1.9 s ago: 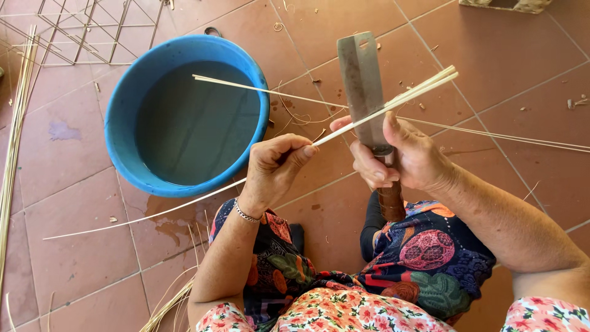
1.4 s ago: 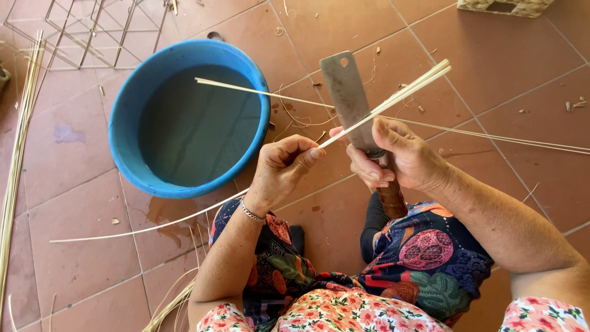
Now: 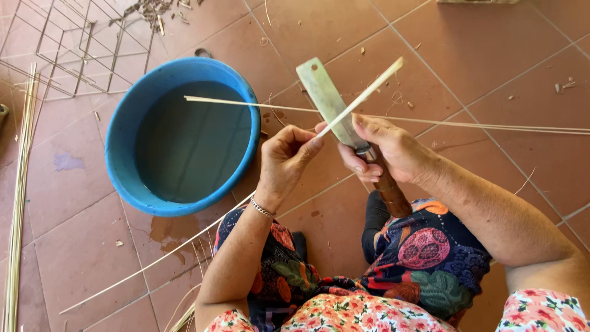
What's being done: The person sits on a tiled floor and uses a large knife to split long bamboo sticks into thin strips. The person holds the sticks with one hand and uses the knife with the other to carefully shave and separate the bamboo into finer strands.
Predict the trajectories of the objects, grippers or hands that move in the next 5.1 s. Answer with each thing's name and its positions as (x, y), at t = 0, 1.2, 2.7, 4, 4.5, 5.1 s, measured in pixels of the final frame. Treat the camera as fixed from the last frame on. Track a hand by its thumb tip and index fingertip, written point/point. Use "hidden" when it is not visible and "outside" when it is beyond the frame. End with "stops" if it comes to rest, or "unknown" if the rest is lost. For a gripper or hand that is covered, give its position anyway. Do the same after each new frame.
large knife with wooden handle: (355, 138) (376, 127) (407, 109) (414, 111) (403, 106) (348, 148)
long bamboo strip: (247, 199) (245, 198) (266, 149) (298, 134) (311, 131) (344, 117)
left hand: (318, 142)/(315, 141) (303, 116)/(302, 124) (229, 98)/(239, 92) (153, 92)/(173, 93) (153, 97)/(173, 88) (358, 109)/(342, 85)
right hand: (358, 114)/(319, 127) (373, 105)/(352, 122) (433, 77)/(392, 85) (420, 82)/(392, 97) (419, 73)/(385, 83) (335, 126)/(334, 139)

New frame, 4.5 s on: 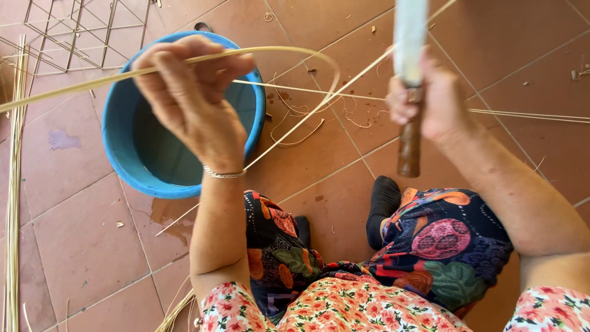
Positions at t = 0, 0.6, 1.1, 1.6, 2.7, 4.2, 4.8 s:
large knife with wooden handle: (411, 85) (352, 129) (365, 114) (384, 104) (437, 59) (373, 112) (362, 134)
long bamboo strip: (318, 108) (350, 95) (344, 99) (350, 92) (300, 87) (333, 105) (362, 86)
left hand: (155, 64)/(176, 55) (366, 86)/(351, 60) (325, 73)/(321, 76) (300, 76)/(287, 53) (294, 92)/(297, 97) (323, 112)/(322, 119) (359, 96)/(352, 77)
right hand: (430, 50)/(393, 61) (340, 106)/(338, 119) (362, 85)/(344, 106) (386, 68)/(362, 91) (474, 27)/(421, 24) (377, 80)/(334, 103) (347, 106)/(349, 125)

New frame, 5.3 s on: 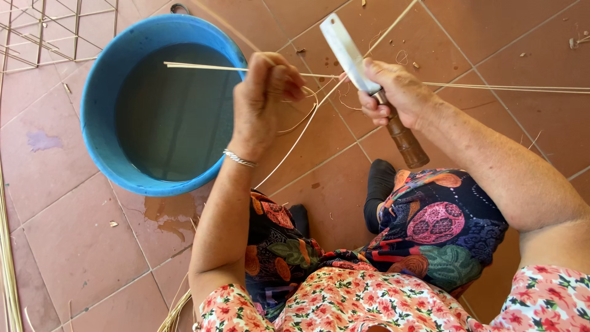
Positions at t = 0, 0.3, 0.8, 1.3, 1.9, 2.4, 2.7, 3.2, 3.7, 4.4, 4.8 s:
large knife with wooden handle: (374, 90) (401, 78) (364, 110) (360, 84) (362, 83) (360, 90) (342, 112) (363, 86) (353, 97) (340, 114) (340, 111)
long bamboo strip: (332, 92) (315, 106) (330, 94) (349, 60) (363, 56) (373, 56) (378, 68) (377, 47) (369, 52) (401, 46) (401, 40)
left hand: (281, 67)/(286, 70) (200, 63)/(212, 68) (266, 59)/(277, 57) (315, 91)/(312, 74) (310, 100)/(312, 102) (303, 99)/(303, 105) (312, 98)/(306, 105) (292, 99)/(286, 108) (296, 97)/(291, 106) (305, 97)/(299, 112) (298, 98)/(293, 107)
right hand: (368, 61)/(352, 82) (401, 46)/(379, 63) (351, 83)/(346, 100) (361, 58)/(332, 70) (372, 55)/(322, 84) (364, 71)/(338, 92) (348, 85)/(313, 95) (369, 58)/(324, 71) (354, 70)/(324, 85) (337, 87)/(322, 108) (341, 79)/(314, 94)

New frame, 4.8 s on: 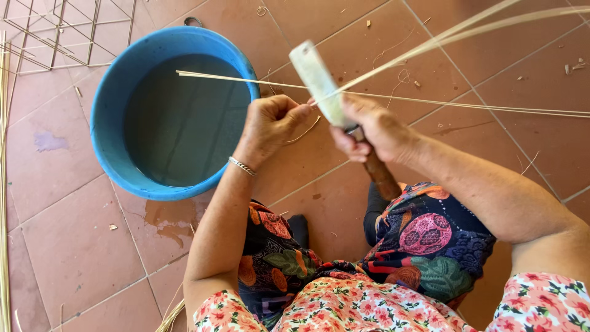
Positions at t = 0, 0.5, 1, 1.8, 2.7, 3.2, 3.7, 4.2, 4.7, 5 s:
large knife with wooden handle: (346, 121) (336, 142) (348, 176) (336, 166) (390, 127) (404, 115) (404, 109) (393, 127) (388, 132) (386, 110)
long bamboo strip: (406, 57) (412, 51) (343, 59) (312, 103) (256, 170) (278, 158) (286, 148) (255, 141) (256, 160) (225, 164)
left hand: (305, 107)/(300, 116) (337, 107)/(336, 83) (338, 73)/(342, 68) (213, 137)/(212, 134) (171, 206)/(173, 200) (301, 166)/(298, 157) (300, 162)/(299, 160) (241, 169)/(241, 167) (188, 208)/(189, 206) (185, 210)/(189, 208)
right hand: (348, 91)/(322, 104) (320, 116)/(324, 137) (311, 147)/(305, 157) (330, 165)/(325, 171) (379, 98)/(372, 105) (399, 85)/(389, 91) (403, 82)/(392, 88) (386, 110)/(379, 110) (376, 111)/(365, 100) (385, 92)/(374, 81)

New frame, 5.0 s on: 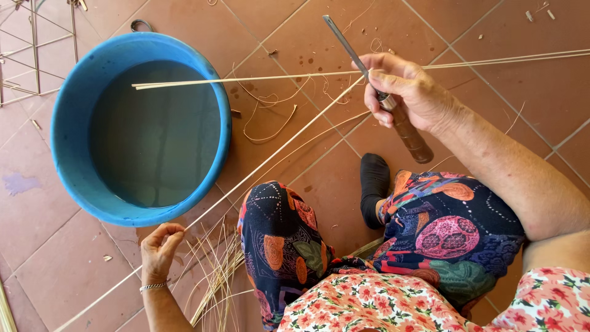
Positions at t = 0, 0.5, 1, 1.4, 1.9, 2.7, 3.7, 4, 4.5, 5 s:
large knife with wooden handle: (380, 92) (403, 80) (338, 129) (339, 135) (335, 143) (335, 145) (330, 145) (334, 143) (333, 143) (327, 141)
long bamboo strip: (217, 203) (219, 199) (136, 326) (120, 278) (115, 280) (119, 280) (129, 297) (131, 294) (127, 300) (132, 292)
left hand: (179, 234)/(182, 230) (177, 231)/(175, 223) (290, 117)/(291, 102) (293, 127)/(296, 125) (292, 134)/(295, 129) (293, 136)/(297, 132) (296, 134)/(298, 133) (295, 136)/(297, 131) (298, 137)/(298, 138) (299, 138)/(302, 134)
right hand: (377, 73)/(360, 60) (405, 54)/(373, 49) (333, 106)/(301, 106) (340, 113)/(300, 114) (339, 122)/(306, 136) (338, 125)/(308, 134) (331, 123)/(317, 136) (334, 118)/(311, 130) (332, 119)/(302, 136) (331, 120)/(319, 132)

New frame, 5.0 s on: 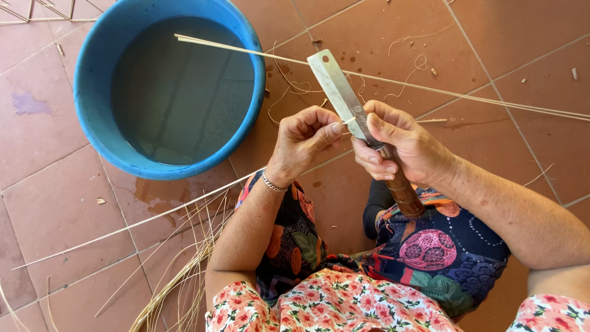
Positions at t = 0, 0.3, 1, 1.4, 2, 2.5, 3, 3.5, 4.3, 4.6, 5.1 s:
large knife with wooden handle: (368, 135) (374, 129) (368, 131) (373, 124) (371, 138) (374, 135) (362, 139) (315, 246) (346, 240) (394, 156) (428, 90)
long bamboo strip: (184, 205) (195, 198) (194, 200) (208, 195) (187, 213) (191, 209) (200, 198) (280, 149) (286, 162) (306, 176) (311, 150)
left hand: (337, 127)/(340, 125) (333, 126)/(332, 130) (335, 127)/(334, 131) (333, 129)/(337, 125) (338, 121)/(337, 124) (332, 125)/(331, 128) (332, 132)/(330, 134) (330, 221)/(333, 210) (320, 200)/(310, 179) (318, 184)/(310, 175) (316, 155)/(312, 151)
right hand: (378, 116)/(362, 125) (387, 108)/(342, 117) (379, 108)/(343, 124) (386, 106)/(358, 118) (376, 112)/(355, 124) (383, 107)/(336, 123) (370, 117)/(346, 136) (366, 236)/(341, 232) (412, 227)/(369, 225) (437, 156)/(389, 166) (454, 71)/(410, 86)

